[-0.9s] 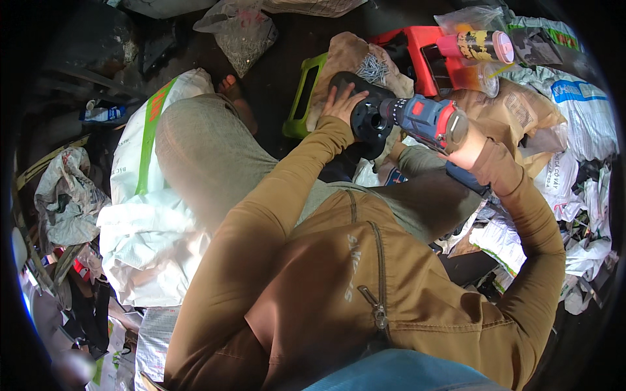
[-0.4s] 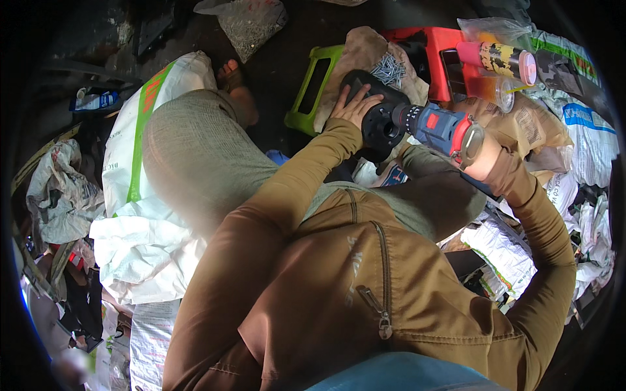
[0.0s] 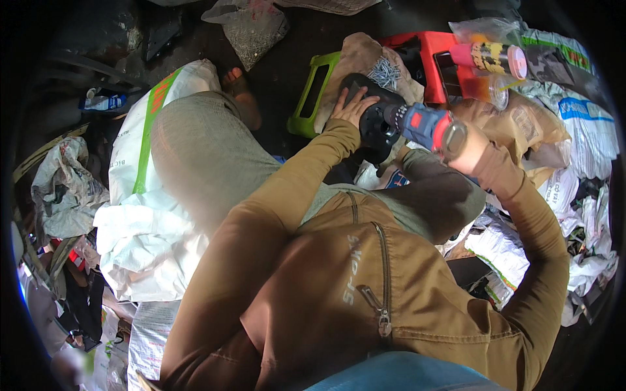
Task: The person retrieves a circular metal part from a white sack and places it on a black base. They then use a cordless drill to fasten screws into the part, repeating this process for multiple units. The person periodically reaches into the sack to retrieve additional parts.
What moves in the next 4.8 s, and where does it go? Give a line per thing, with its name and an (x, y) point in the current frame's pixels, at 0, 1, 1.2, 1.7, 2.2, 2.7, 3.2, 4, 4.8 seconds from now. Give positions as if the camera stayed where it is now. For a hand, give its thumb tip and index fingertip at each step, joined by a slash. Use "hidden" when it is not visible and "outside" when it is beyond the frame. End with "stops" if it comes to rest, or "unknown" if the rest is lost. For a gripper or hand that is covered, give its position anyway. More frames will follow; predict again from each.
blue and red cordless drill: (428, 128) (485, 239) (488, 234) (483, 230) (480, 231) (485, 230) (476, 229) (485, 223) (437, 164)
small silver screw: hidden hidden (374, 62) (414, 152) (416, 157) (417, 158) (409, 144) (416, 148) (373, 139)
left hand: (374, 136)/(377, 99) (365, 74)/(361, 66) (380, 68)/(374, 64) (407, 148)/(410, 149) (407, 157)/(411, 154) (408, 153)/(411, 153) (408, 135)/(410, 138) (406, 138)/(410, 139) (357, 145)/(373, 93)
right hand: (431, 147)/(428, 137) (460, 262)/(464, 252) (460, 255)/(463, 247) (454, 259)/(458, 247) (449, 261)/(455, 243) (452, 262)/(459, 242) (453, 256)/(459, 238) (458, 252)/(465, 234) (435, 204)/(438, 176)

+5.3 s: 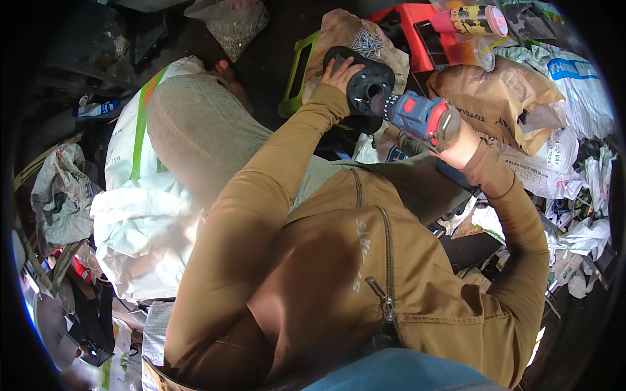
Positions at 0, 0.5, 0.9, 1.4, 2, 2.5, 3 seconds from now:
blue and red cordless drill: (422, 116) (423, 128) (416, 128) (414, 193) (416, 209) stops
black horn base with round metal flange: (366, 86) (366, 86) (366, 86) (361, 92) (449, 132) (447, 208) hidden
left hand: (364, 105)/(365, 70) (364, 103)/(366, 75) (367, 102)/(367, 75) (354, 104)/(359, 71) (428, 127)/(435, 87) (426, 133)/(466, 107) (373, 81)/(382, 50)
right hand: (424, 144)/(415, 122) (420, 141)/(415, 130) (419, 144)/(421, 128) (419, 220)/(419, 205) (465, 215)/(470, 181) (435, 198)/(440, 197) (488, 153)/(485, 143)

